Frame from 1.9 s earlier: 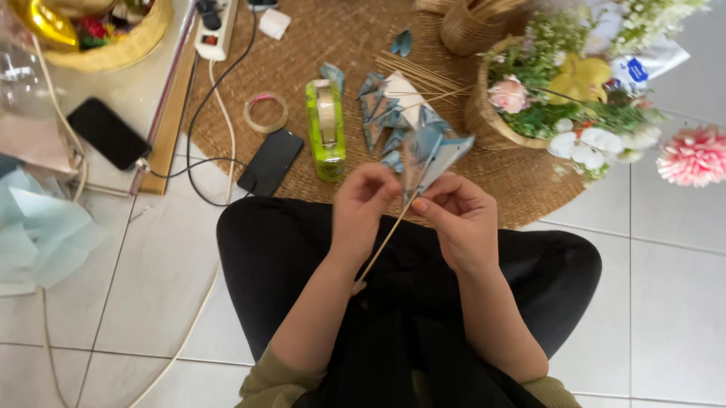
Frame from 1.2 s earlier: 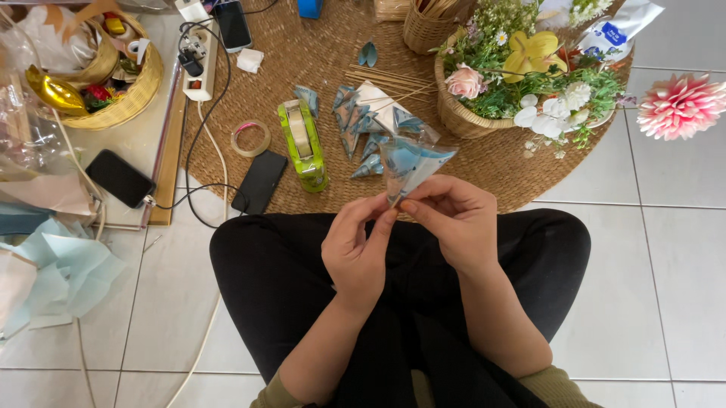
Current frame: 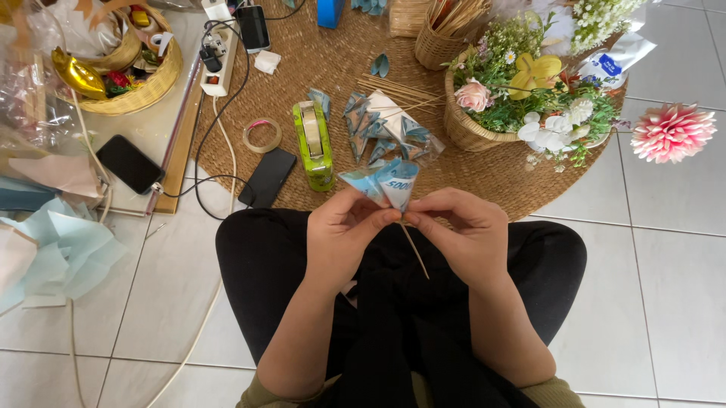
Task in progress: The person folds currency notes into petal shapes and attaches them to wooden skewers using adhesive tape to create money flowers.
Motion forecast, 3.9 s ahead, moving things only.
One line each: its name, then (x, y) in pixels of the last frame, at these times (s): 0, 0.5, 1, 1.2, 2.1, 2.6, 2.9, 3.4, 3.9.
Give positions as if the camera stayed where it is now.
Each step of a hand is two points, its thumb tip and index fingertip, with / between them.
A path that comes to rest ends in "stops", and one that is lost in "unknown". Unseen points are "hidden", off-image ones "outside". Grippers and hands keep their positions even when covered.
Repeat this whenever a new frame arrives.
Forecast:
blue banknote flower on a skewer: (388, 188) (386, 202) (399, 219) (384, 192) (409, 181) (449, 205) (461, 218) (481, 216) (486, 217)
left hand: (399, 218)/(387, 196) (397, 233)/(388, 208) (409, 255)/(402, 216) (393, 228)/(385, 203) (411, 226)/(405, 211) (432, 242)/(426, 229) (441, 248)/(438, 241) (448, 244)/(445, 231) (427, 234)/(436, 230)
right hand: (406, 225)/(414, 212) (402, 231)/(417, 213) (421, 240)/(409, 210) (407, 243)/(399, 232) (425, 223)/(430, 208) (436, 242)/(447, 215) (451, 251)/(464, 226) (459, 249)/(524, 198) (517, 259)/(492, 211)

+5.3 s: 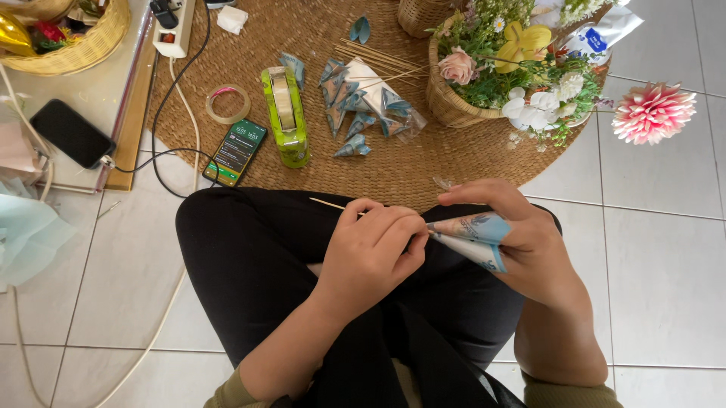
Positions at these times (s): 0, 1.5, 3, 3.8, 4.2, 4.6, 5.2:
blue banknote flower on a skewer: (474, 238) (487, 240) (362, 145) (341, 140) (434, 73) (442, 67) (407, 92)
left hand: (421, 231)/(422, 238) (437, 232)/(440, 235) (380, 186)/(358, 170) (341, 169)/(320, 146) (388, 337)/(423, 289) (368, 234)/(389, 219) (449, 133)/(408, 98)
right hand: (452, 250)/(439, 232) (466, 253)/(452, 236) (387, 253)/(384, 245) (389, 254)/(383, 251) (455, 159)/(449, 157) (457, 153)/(447, 154) (454, 162)/(450, 158)

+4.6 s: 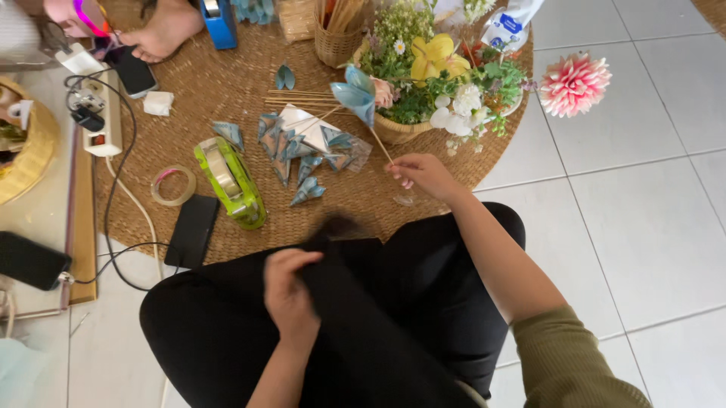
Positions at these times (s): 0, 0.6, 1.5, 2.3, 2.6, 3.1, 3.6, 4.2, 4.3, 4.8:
blue banknote flower on a skewer: (358, 97) (335, 128) (376, 153) stops
folded blue banknote petals: (306, 192) (310, 193) (316, 195) (218, 164) (209, 158) (219, 161) (196, 150) (191, 151) (190, 150) (181, 153)
wooden skewer: hidden hidden hidden hidden (257, 162) (244, 190) (232, 194) (241, 210) (241, 210) (233, 213)
left hand: (315, 291)/(329, 271) (366, 169)/(323, 145) (313, 215)/(308, 204) (241, 183)/(219, 184) (232, 184)/(221, 172) (233, 188)/(222, 170) (215, 187)/(207, 183) (209, 188)/(203, 179) (214, 187)/(202, 179) (207, 189)/(194, 181)
right hand: (393, 176)/(386, 179) (395, 184)/(392, 180) (391, 180)/(393, 175) (286, 145)/(273, 139) (267, 178)/(260, 177) (249, 196)/(244, 190) (236, 201)/(234, 192) (238, 205)/(237, 199) (238, 205)/(237, 199) (230, 209)/(230, 202)

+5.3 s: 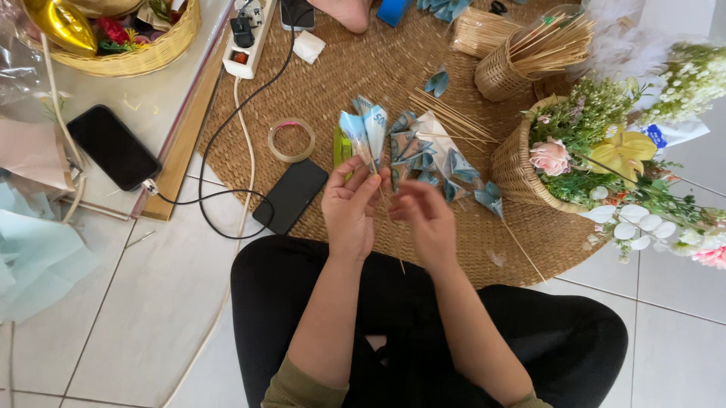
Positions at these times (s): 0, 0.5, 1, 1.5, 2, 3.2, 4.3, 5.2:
folded blue banknote petals: (365, 133) (314, 132) (306, 132) (309, 131) (322, 134) (400, 146) stops
wooden skewer: (388, 210) (362, 214) (357, 215) (358, 214) (366, 223) (403, 240) (395, 242) (393, 243)
left hand: (378, 184)/(362, 166) (339, 179)/(325, 162) (333, 179)/(320, 161) (335, 181)/(323, 162) (344, 184)/(330, 166) (407, 199)/(392, 176) stops
right hand: (407, 200)/(402, 191) (362, 193)/(365, 198) (369, 211)/(371, 212) (360, 219)/(370, 220) (362, 225)/(369, 227) (409, 205)/(383, 159) (397, 202)/(371, 173) (408, 189)/(397, 169)

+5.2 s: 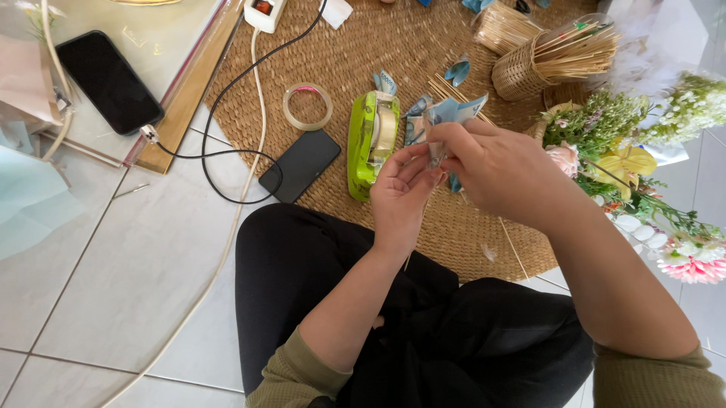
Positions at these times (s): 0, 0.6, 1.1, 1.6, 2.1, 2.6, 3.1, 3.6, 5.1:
folded blue banknote petals: (447, 120) (445, 129) (448, 129) (453, 132) (456, 133) (444, 129) (443, 130) (456, 134) (451, 134)
right hand: (449, 167)/(441, 145) (444, 175)/(473, 149) (444, 175)/(470, 166) (442, 176)/(463, 172) (441, 177)/(474, 175) (440, 184)/(462, 163) (439, 179)/(457, 168) (451, 174)/(464, 175) (448, 175)/(463, 181)

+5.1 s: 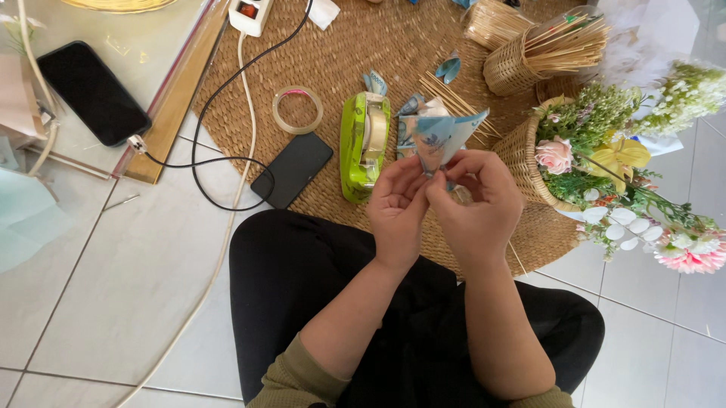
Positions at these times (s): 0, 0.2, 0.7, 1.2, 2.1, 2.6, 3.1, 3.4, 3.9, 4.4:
folded blue banknote petals: (440, 138) (447, 141) (449, 140) (445, 142) (432, 132) (448, 137) (462, 150) (445, 138) (454, 143) (485, 159)
wooden skewer: hidden hidden hidden (426, 187) (418, 189) (429, 227) (433, 236) (424, 227) (404, 224) (382, 221)
left hand: (436, 186)/(417, 164) (438, 188)/(418, 166) (438, 185)/(420, 160) (436, 188)/(415, 160) (429, 184)/(406, 159) (449, 194)/(432, 161) (460, 203)/(449, 170) (438, 188)/(428, 162) (443, 189)/(431, 166) (447, 193)/(452, 181)
right hand: (438, 180)/(453, 186) (442, 181)/(454, 186) (437, 178)/(448, 180) (432, 180)/(449, 180) (428, 176)/(442, 172) (441, 178)/(462, 151) (472, 174)/(461, 151) (457, 185)/(453, 170) (450, 191)/(448, 180) (463, 191)/(485, 167)

